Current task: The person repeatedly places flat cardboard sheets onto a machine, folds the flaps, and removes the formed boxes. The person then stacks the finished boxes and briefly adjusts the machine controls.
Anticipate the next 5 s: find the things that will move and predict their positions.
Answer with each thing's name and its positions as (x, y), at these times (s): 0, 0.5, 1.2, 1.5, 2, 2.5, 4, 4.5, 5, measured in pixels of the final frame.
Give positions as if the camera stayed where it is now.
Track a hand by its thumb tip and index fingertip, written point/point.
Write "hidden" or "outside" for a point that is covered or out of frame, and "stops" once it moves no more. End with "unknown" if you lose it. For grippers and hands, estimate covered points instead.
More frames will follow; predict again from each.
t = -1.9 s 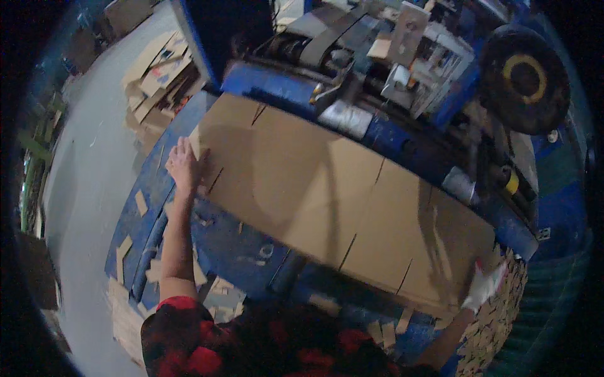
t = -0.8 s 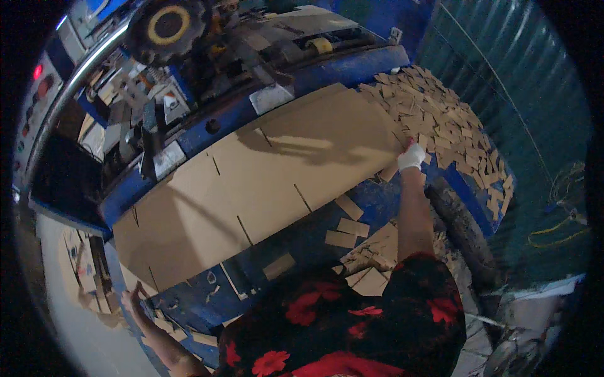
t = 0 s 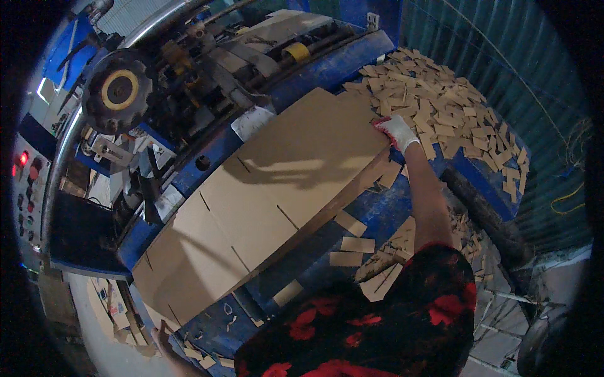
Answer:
slotted cardboard box blank: (245, 207) (252, 206) (245, 220) (225, 233) (235, 229) (230, 189) hidden hidden hidden
slotted cardboard box blank: hidden hidden hidden hidden (155, 298) (155, 298) (222, 238) (220, 237) (225, 241)
left hand: (160, 317)/(160, 326) (164, 323)/(163, 332) (164, 332)/(155, 332) (162, 325)/(147, 322) (198, 306)/(182, 292) (194, 260)/(172, 241) (175, 317)/(166, 328) (153, 320)/(142, 316) (198, 317)/(176, 301)
right hand: (376, 126)/(374, 124) (384, 130)/(393, 125) (410, 100)/(413, 85) (356, 141)/(358, 119) (294, 244)/(270, 241) (290, 197)/(269, 191) (394, 139)/(399, 123) (405, 105)/(401, 71) (287, 244)/(263, 240)

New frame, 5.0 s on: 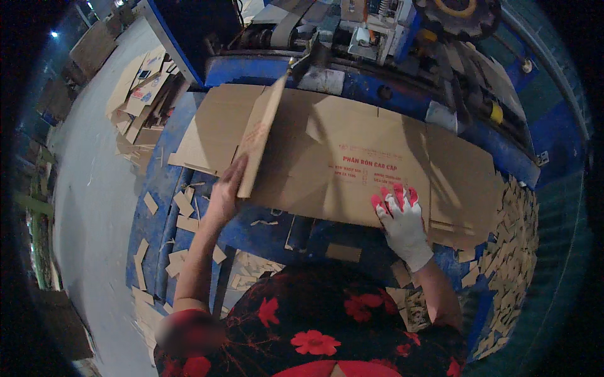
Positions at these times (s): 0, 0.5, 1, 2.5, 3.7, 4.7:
slotted cardboard box blank: (340, 162) (381, 129) (396, 77) hidden hidden hidden
slotted cardboard box blank: (215, 130) (215, 130) (215, 130) (369, 155) (373, 183) (384, 106)
left hand: (240, 188)/(245, 156) (295, 133)/(306, 103) (332, 63)/(331, 50) (175, 135)/(173, 132) (211, 191)/(209, 178) (311, 110)/(323, 90)
right hand: (387, 222)/(380, 201) (430, 185)/(422, 167) (434, 112)/(427, 93) (509, 225)/(508, 221) (479, 254)/(502, 247) (418, 151)/(407, 136)

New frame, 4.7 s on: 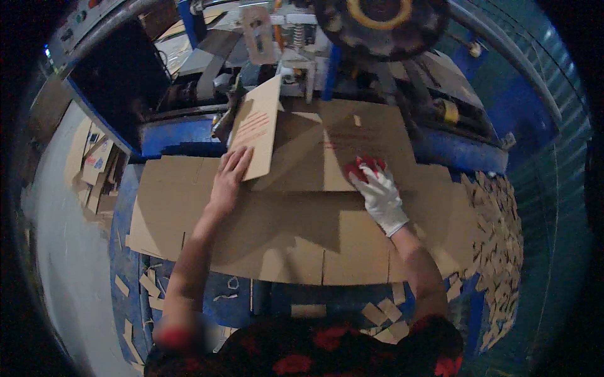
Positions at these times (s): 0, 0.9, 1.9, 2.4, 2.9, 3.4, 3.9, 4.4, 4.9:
slotted cardboard box blank: (307, 228) (286, 220) (273, 230) (309, 170) (322, 117) hidden hidden hidden hidden
slotted cardboard box blank: hidden hidden (292, 224) (292, 224) (292, 224) (292, 224) (303, 209) (303, 212) (294, 224)
left hand: (243, 172)/(250, 149) (169, 247)/(149, 239) (208, 267)/(193, 242) (239, 210)/(238, 181) (254, 122)/(254, 105) (167, 207)/(152, 199) (154, 234)/(133, 229) (132, 221)/(117, 212) (130, 250)/(130, 234)
right hand: (368, 187)/(353, 173) (455, 249)/(479, 240) (361, 312)/(372, 259) (379, 225)/(366, 210) (373, 141)/(358, 125) (430, 193)/(445, 169) (457, 247)/(465, 241) (490, 241)/(495, 230) (419, 269)/(432, 251)

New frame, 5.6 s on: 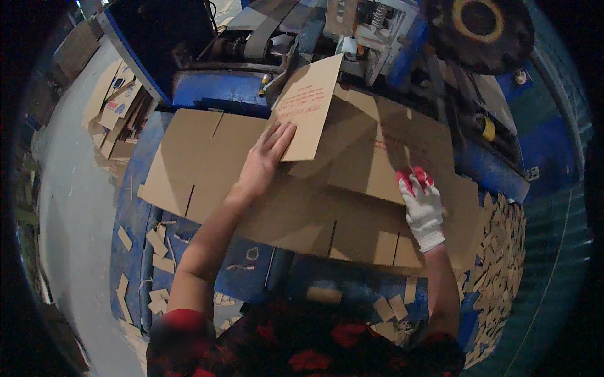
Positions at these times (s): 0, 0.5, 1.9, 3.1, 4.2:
slotted cardboard box blank: (359, 139) (364, 73) hidden hidden hidden
slotted cardboard box blank: (311, 209) (311, 209) (311, 209) (341, 199) (359, 195)
left hand: (281, 152)/(292, 124) (318, 61)/(319, 47) (362, 66)/(364, 55) (138, 173)/(138, 170) (260, 211)/(270, 188)
right hand: (414, 200)/(403, 182) (434, 109)/(432, 94) (438, 217)/(441, 208) (477, 262)/(482, 257) (401, 261)/(395, 246)

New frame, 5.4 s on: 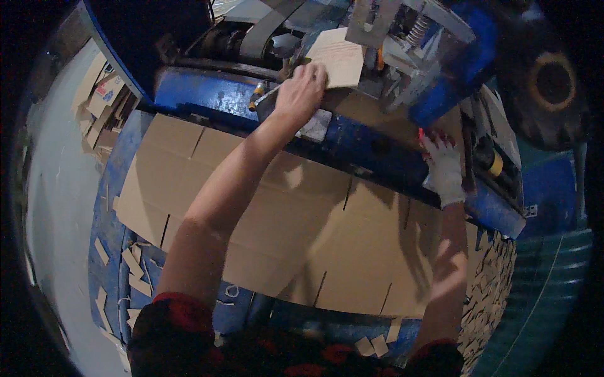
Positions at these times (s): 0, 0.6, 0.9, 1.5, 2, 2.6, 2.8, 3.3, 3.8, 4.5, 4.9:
slotted cardboard box blank: (307, 231) (307, 231) (320, 228) (325, 244) (318, 259) (378, 192) (378, 149) hidden hidden hidden hidden
slotted cardboard box blank: hidden hidden hidden hidden (308, 233) (308, 233) (308, 233) (308, 233) (308, 227) (322, 246) (319, 241)
left hand: (316, 87)/(321, 72) (148, 194)/(130, 184) (151, 200)/(131, 192) (144, 206)/(146, 187) (200, 268)/(193, 245) (272, 195)/(284, 167) (297, 147)/(311, 120) (246, 148)/(241, 127) (158, 206)/(136, 201) (166, 237)/(159, 214) (199, 261)/(203, 238)
right hand: (429, 153)/(426, 135) (453, 293)/(472, 288) (449, 296)/(462, 288) (457, 298)/(460, 283) (366, 325)/(368, 310) (410, 255)/(412, 241) (419, 214)/(414, 197) (456, 202)/(467, 183) (453, 302)/(466, 295) (412, 354)/(434, 318) (352, 322)/(348, 311)

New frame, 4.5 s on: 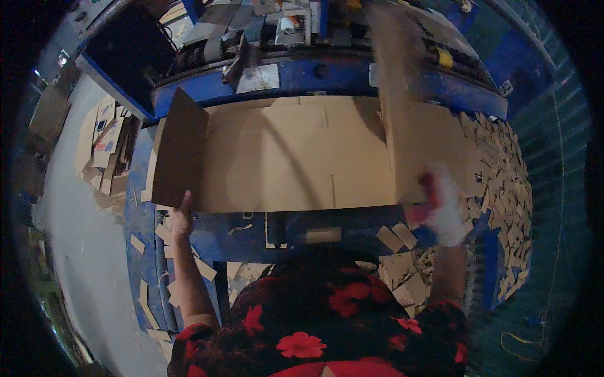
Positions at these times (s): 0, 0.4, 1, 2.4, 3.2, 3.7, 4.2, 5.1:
slotted cardboard box blank: (307, 154) (306, 156) (323, 124) hidden hidden hidden hidden hidden
slotted cardboard box blank: hidden (179, 161) (179, 161) (315, 157) (314, 151) (331, 119) (325, 82) hidden
slotted cardboard box blank: hidden hidden hidden hidden (308, 183) (308, 183) (308, 183) (317, 160)
left hand: (187, 195)/(179, 185) (215, 195)/(212, 168) (233, 148)/(234, 116) (185, 194)/(167, 191) (203, 185)/(183, 173) (256, 151)/(253, 120) (255, 104)/(255, 81) (181, 162)/(171, 150)
right hand: (417, 198)/(419, 160) (357, 207)/(347, 193) (386, 170)/(374, 155) (475, 194)/(495, 193) (362, 206)/(353, 175) (372, 157)/(358, 143) (359, 108)/(347, 97) (444, 129)/(454, 124)

